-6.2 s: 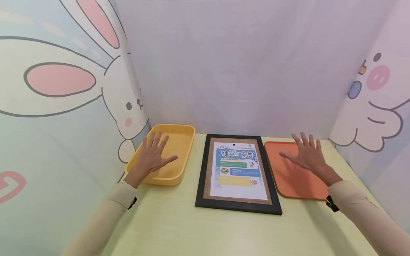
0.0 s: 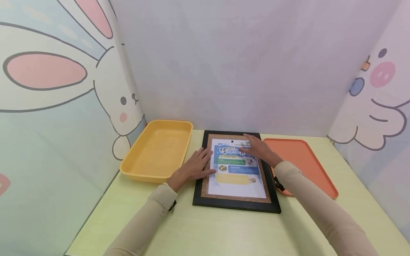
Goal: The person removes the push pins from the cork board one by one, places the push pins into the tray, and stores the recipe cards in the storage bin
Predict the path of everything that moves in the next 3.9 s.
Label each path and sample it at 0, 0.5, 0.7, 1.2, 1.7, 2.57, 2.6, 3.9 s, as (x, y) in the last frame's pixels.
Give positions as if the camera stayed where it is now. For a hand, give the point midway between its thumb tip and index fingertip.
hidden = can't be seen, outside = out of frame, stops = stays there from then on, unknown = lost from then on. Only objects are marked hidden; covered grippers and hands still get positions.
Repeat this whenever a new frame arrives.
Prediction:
right hand: (243, 142) (240, 142) (239, 141) (237, 144) (235, 144) stops

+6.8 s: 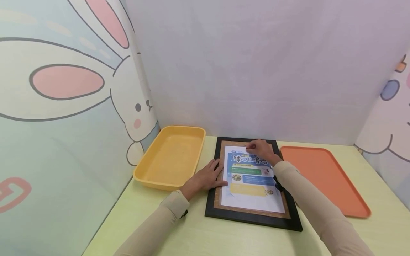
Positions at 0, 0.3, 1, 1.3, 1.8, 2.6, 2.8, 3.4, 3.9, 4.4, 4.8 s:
black push pin: (247, 149) (246, 149) (247, 148) (249, 148) (256, 146) (267, 146) (269, 146) (273, 146) (280, 148) (281, 150) (282, 152)
right hand: (248, 150) (248, 150) (248, 150) (250, 149) (258, 149) (269, 148) (271, 148) (277, 149) (282, 150) (284, 152) (286, 153)

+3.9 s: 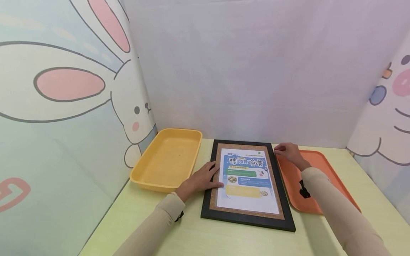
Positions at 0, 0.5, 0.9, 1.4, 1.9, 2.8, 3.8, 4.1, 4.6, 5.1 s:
right hand: (277, 152) (279, 154) (281, 155) (281, 156) (282, 156) (278, 154) (271, 152) (267, 153) (263, 154) (261, 154)

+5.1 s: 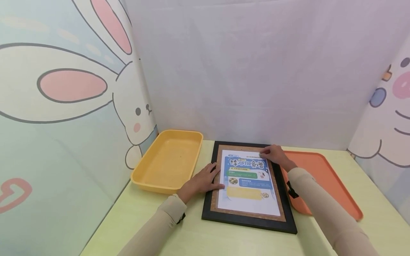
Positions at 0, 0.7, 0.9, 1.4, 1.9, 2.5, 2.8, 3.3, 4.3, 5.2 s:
greenish push pin: (260, 154) (260, 155) (260, 154) (260, 154) (260, 154) (261, 154) (261, 154) (261, 154) (265, 153) (276, 156)
right hand: (262, 156) (262, 156) (263, 156) (263, 157) (263, 156) (263, 157) (263, 157) (263, 157) (266, 156) (280, 158)

